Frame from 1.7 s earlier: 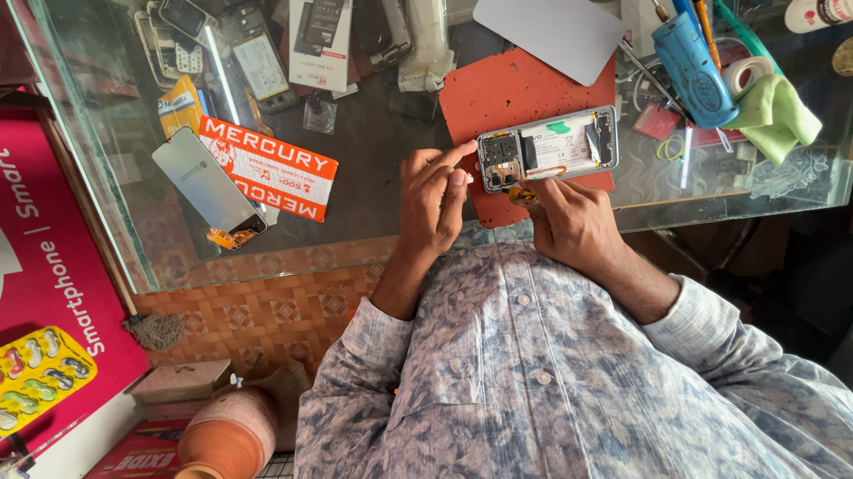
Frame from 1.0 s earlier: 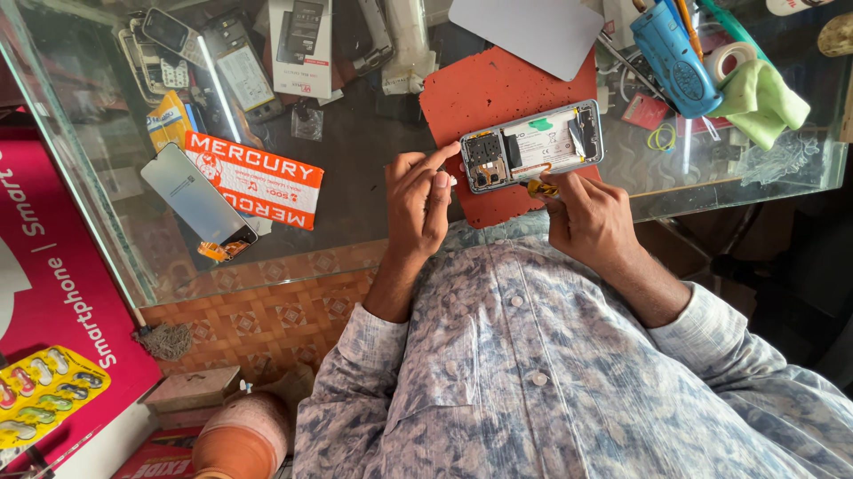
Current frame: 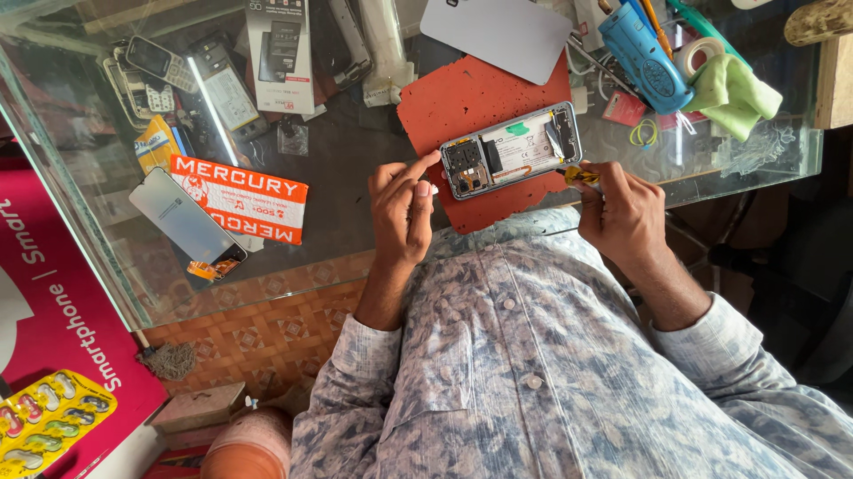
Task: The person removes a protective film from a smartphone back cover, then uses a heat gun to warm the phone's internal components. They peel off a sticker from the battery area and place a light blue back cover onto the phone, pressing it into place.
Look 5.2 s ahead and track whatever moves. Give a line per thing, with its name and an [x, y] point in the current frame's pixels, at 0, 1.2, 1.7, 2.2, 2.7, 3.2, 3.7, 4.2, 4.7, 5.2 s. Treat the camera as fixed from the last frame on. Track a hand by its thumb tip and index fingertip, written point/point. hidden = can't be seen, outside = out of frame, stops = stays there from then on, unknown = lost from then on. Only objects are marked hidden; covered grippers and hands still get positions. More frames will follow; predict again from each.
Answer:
small yellow glue tube: [581, 176] [605, 136] [595, 112] [522, 135] [464, 149] [468, 143] [499, 135] [534, 123] [577, 111] [602, 123]
left hand: [427, 182]/[439, 167] [430, 186]/[431, 206] [429, 186]/[433, 203] [427, 187]/[434, 197] [428, 187]/[430, 209] stops
right hand: [586, 179]/[589, 172] [607, 141]/[611, 134] [594, 116]/[604, 111] [523, 137]/[527, 121] [470, 154]/[467, 137] [474, 150]/[472, 134] [502, 139]/[509, 129] [536, 129]/[542, 122] [580, 113]/[589, 116] [604, 130]/[614, 127]

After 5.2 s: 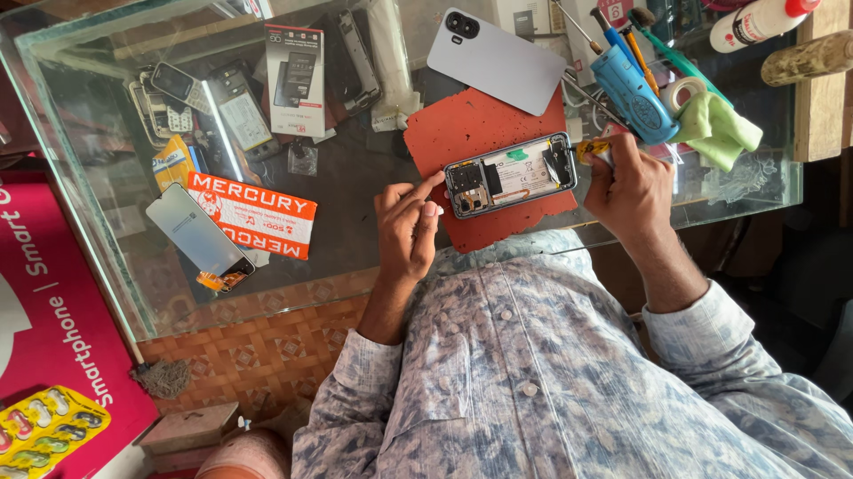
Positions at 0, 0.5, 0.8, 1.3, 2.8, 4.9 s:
small yellow glue tube: [594, 148] [605, 191] [494, 229] [492, 243] hidden hidden
small white glue cap: [440, 210] [443, 200] [482, 201] [565, 229] hidden hidden
left hand: [433, 205]/[434, 224] [436, 203]/[461, 200] [472, 210]/[495, 222] [512, 251]/[519, 230] [544, 220]/[516, 228] [474, 184]/[464, 165]
right hand: [597, 154]/[606, 152] [593, 194]/[602, 180] [502, 258]/[504, 225] [564, 236]/[575, 221] [543, 284]/[536, 267] outside

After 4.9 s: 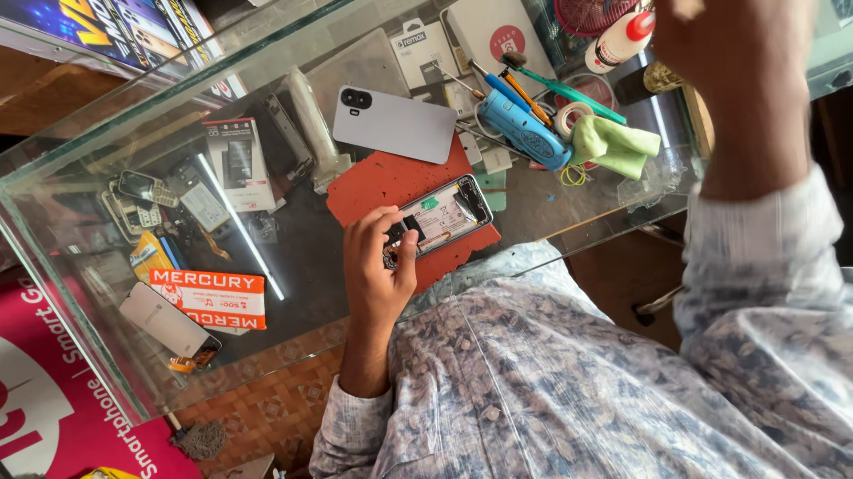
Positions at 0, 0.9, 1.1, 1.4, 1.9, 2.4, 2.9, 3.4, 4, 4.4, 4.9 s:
left hand: [411, 231]/[398, 216] [444, 197]/[441, 177] [461, 182]/[455, 178] [459, 169]/[452, 171] [457, 170]/[456, 166] [459, 170]/[456, 167] [461, 171]/[455, 169] [461, 171]/[457, 169] [465, 167]/[460, 166] stops
right hand: [670, 6]/[672, 6] [590, 166]/[595, 168] [583, 164]/[611, 171] [582, 166]/[609, 166] [513, 203]/[510, 189] [477, 191]/[477, 181] stops

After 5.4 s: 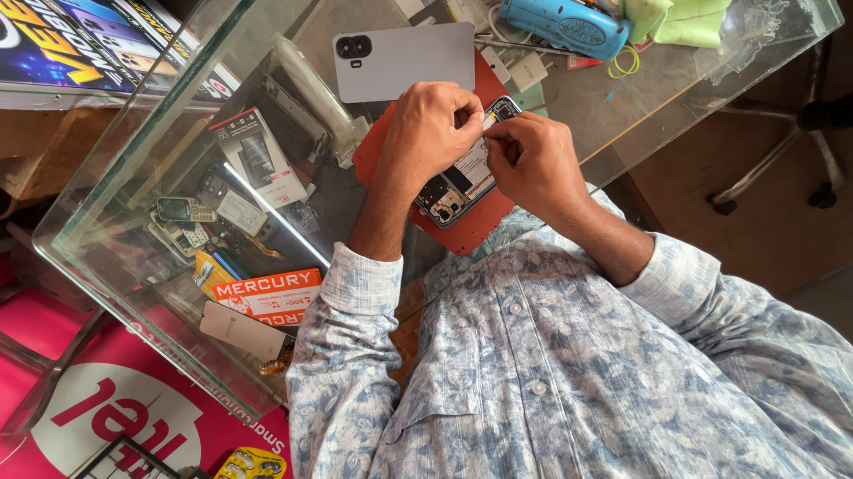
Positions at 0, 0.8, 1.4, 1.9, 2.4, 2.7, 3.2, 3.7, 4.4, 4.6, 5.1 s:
right hand: [494, 146]/[489, 132] [496, 142]/[493, 132] [498, 137]/[497, 132] [499, 135]/[498, 132] [497, 135]/[497, 131] [498, 139]/[497, 129] [497, 137]/[499, 129] [496, 135]/[497, 129] [488, 149]/[483, 140] [491, 148]/[486, 138] [480, 154]/[473, 144]

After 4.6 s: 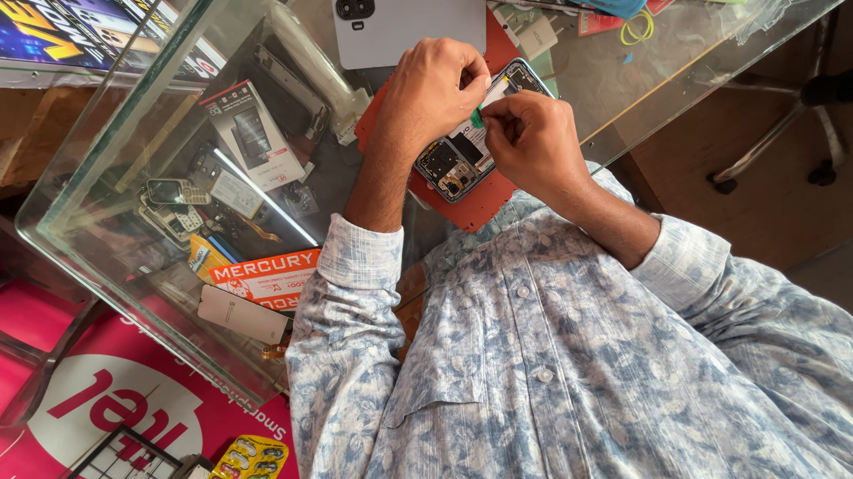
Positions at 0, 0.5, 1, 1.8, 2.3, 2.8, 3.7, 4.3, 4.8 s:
left hand: [485, 72]/[479, 76] [486, 69]/[480, 74] [487, 66]/[480, 72] [470, 101]/[459, 103] [468, 91]/[461, 100] [472, 91]/[462, 101] stops

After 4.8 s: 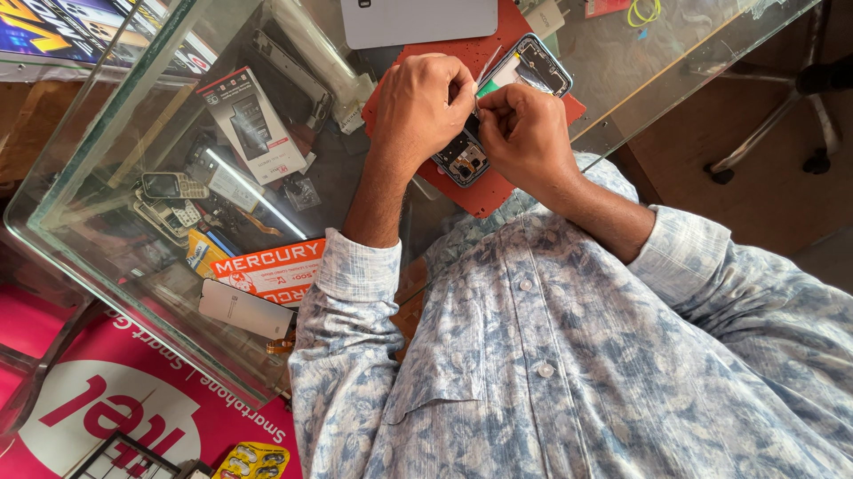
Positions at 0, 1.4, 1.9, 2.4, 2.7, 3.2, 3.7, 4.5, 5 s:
thin translucent film strip: [488, 64] [493, 63] [494, 62] [494, 62] [493, 63] [494, 62] [491, 62] [456, 42] hidden
left hand: [471, 81]/[462, 89] [472, 80]/[465, 88] [474, 80]/[467, 86] [474, 79]/[468, 85] [474, 78]/[466, 85] [475, 79]/[466, 85] [474, 78]/[465, 84] [446, 65]/[439, 71] [285, 157]/[285, 157]
right hand: [487, 112]/[485, 111] [484, 118]/[482, 109] [485, 120]/[484, 112] [484, 124]/[481, 115] [483, 124]/[481, 118] [484, 130]/[473, 118] [482, 130]/[470, 120] [482, 124]/[475, 121] outside

